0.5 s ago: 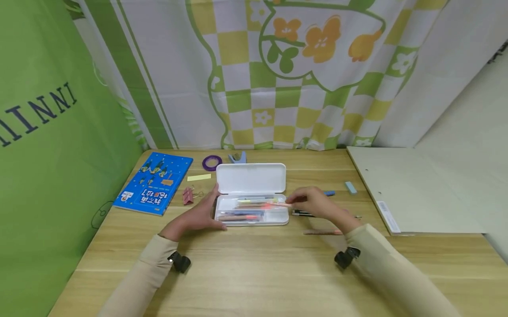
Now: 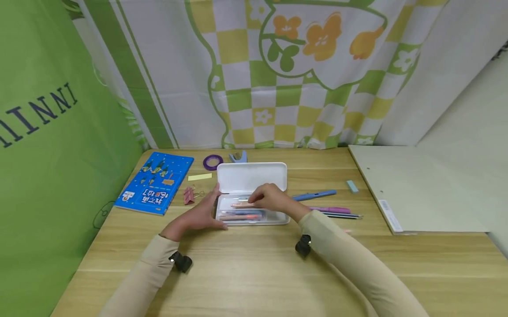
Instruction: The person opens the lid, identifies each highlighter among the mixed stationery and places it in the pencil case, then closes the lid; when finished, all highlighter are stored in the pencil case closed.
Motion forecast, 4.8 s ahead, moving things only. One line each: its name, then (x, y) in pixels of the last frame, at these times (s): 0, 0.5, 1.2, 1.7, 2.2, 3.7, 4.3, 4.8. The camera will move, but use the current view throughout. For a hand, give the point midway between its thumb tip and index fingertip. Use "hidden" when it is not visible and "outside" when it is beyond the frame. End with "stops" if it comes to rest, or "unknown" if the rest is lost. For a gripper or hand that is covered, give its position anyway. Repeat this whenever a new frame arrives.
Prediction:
tan highlighter with orange end: (328, 232) (328, 232) (328, 232) (327, 231) (322, 228) (256, 196) stops
right hand: (255, 202) (257, 202) (308, 198) (320, 228) (316, 224) (268, 184) (293, 163) (289, 168)

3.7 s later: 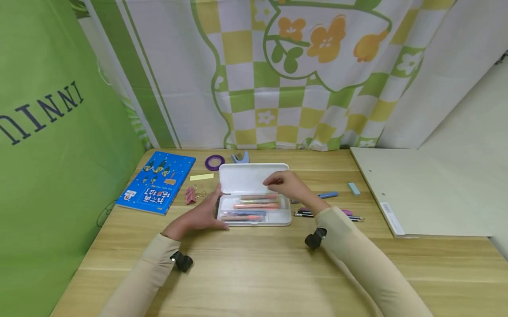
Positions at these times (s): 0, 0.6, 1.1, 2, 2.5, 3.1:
right hand: (270, 185) (296, 164) (291, 169) (285, 204) (285, 207) unknown

